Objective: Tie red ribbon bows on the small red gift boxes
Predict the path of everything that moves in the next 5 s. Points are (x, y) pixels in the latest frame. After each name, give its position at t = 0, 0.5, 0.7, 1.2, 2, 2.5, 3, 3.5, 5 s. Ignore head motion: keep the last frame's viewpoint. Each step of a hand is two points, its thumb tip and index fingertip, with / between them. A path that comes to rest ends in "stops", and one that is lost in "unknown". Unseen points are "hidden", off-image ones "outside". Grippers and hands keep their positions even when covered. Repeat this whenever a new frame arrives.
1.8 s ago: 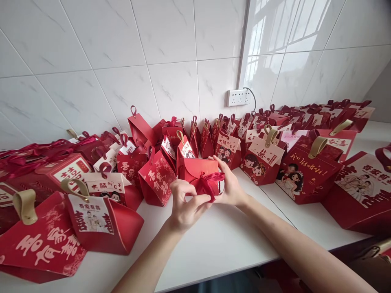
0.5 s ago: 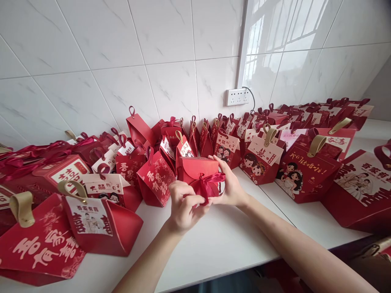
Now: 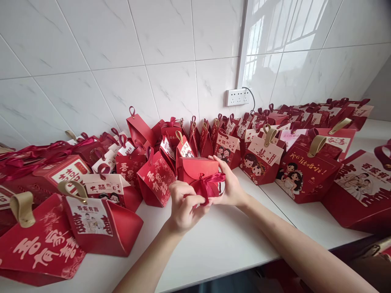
red gift box with ribbon bow and round emblem: (201, 174) (201, 175) (201, 174) (210, 163) (205, 165) (202, 171) (204, 171) (203, 170) hidden
right hand: (204, 201)/(212, 156) (203, 201)/(212, 156) (203, 201)/(212, 155) (228, 154)/(206, 163) (204, 184)/(219, 150) (203, 191)/(213, 154) unknown

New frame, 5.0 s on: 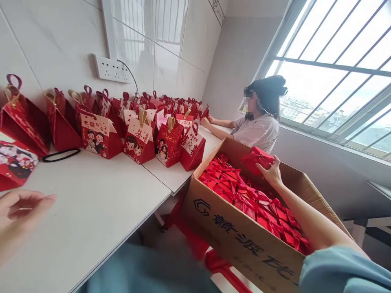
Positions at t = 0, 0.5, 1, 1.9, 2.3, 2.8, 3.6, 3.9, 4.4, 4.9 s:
red gift box with ribbon bow and double-happiness label: hidden hidden hidden hidden hidden hidden (17, 157) (54, 169) (38, 167) (53, 189)

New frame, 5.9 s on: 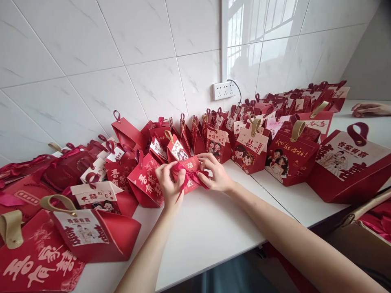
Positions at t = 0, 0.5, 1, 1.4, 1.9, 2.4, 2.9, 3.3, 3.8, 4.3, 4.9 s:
red gift box with ribbon bow and double-happiness label: (189, 174) (191, 170) (191, 170) (192, 170) (193, 169) (192, 170) (192, 171) (192, 169) (198, 158) (201, 155) (190, 166)
left hand: (183, 168)/(177, 163) (181, 168)/(180, 172) (178, 171)/(180, 178) (177, 170)/(181, 179) (178, 170)/(183, 175) (178, 170)/(181, 176) (175, 168)/(178, 170) (188, 172)/(177, 162) (189, 169)/(181, 169) (199, 176)/(194, 181) (181, 168)/(177, 165)
right hand: (198, 173)/(204, 174) (200, 163)/(207, 169) (200, 159)/(202, 166) (202, 156)/(204, 164) (204, 157)/(202, 162) (201, 161)/(204, 153) (195, 187)/(198, 147) (195, 186)/(203, 145) (198, 175)/(210, 142) (200, 169)/(214, 139) (195, 181)/(199, 151)

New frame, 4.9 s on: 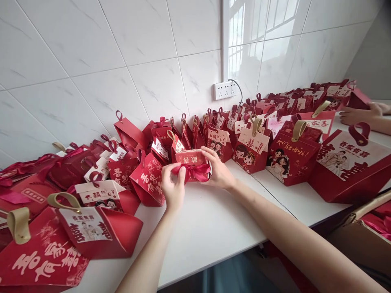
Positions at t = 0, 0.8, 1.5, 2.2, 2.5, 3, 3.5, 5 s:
red gift box with ribbon bow and double-happiness label: (192, 165) (193, 163) (193, 162) (192, 163) (192, 162) (192, 162) (192, 162) (221, 154)
left hand: (182, 167)/(179, 165) (205, 180)/(204, 183) (205, 180)/(204, 183) (205, 180)/(204, 183) (205, 180)/(204, 183) (205, 180)/(204, 184) (206, 180)/(205, 184) (191, 173)/(190, 176)
right hand: (196, 181)/(201, 150) (194, 182)/(205, 150) (194, 182)/(204, 150) (194, 183)/(205, 150) (194, 183)/(205, 150) (194, 183)/(205, 150) (194, 183)/(205, 150) (247, 147)/(217, 149)

